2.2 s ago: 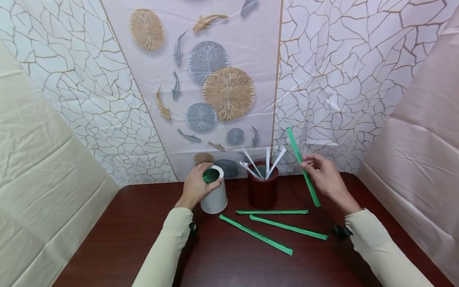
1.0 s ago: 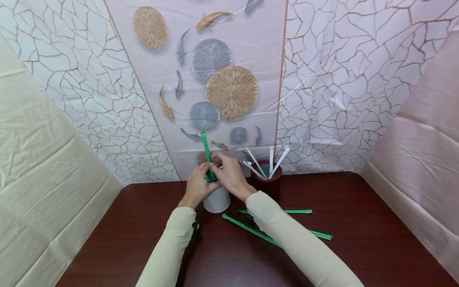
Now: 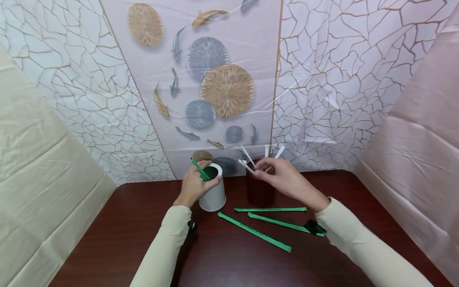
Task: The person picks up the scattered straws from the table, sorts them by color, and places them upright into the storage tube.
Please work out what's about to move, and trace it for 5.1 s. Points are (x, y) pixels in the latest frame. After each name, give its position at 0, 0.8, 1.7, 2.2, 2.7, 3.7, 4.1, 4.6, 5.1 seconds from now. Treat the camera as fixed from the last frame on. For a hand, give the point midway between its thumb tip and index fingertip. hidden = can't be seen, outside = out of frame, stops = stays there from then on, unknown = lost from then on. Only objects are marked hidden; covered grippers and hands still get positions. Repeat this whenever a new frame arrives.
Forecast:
green wrapped straw: (287, 225) (282, 223) (271, 189) (244, 146) (212, 146) (220, 163) stops
right hand: (258, 172) (286, 224) (271, 186) (246, 145) (215, 145) (224, 167) (239, 183) (276, 202) (275, 212)

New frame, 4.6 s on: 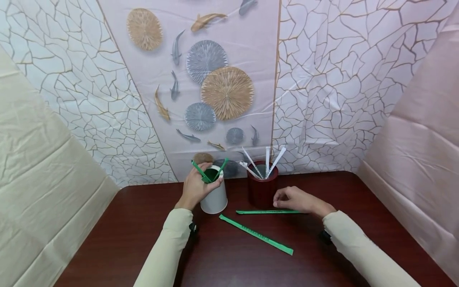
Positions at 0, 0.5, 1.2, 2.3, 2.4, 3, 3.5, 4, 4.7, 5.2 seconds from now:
green wrapped straw: (272, 212) (270, 214) (263, 187) (207, 152) (207, 154) (210, 164) stops
right hand: (277, 204) (277, 213) (271, 190) (214, 161) (214, 164) (216, 164) (216, 165) (241, 180) (248, 227) (249, 228)

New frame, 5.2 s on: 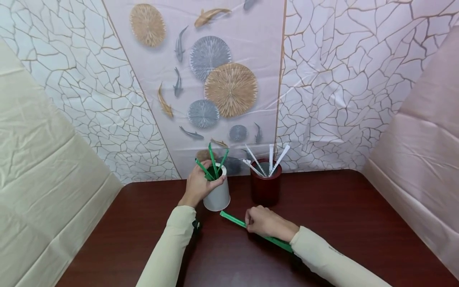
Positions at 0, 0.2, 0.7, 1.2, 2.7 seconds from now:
green wrapped straw: (258, 231) (256, 219) (239, 149) (219, 153) (212, 161)
right hand: (252, 226) (251, 210) (240, 145) (221, 151) (276, 174)

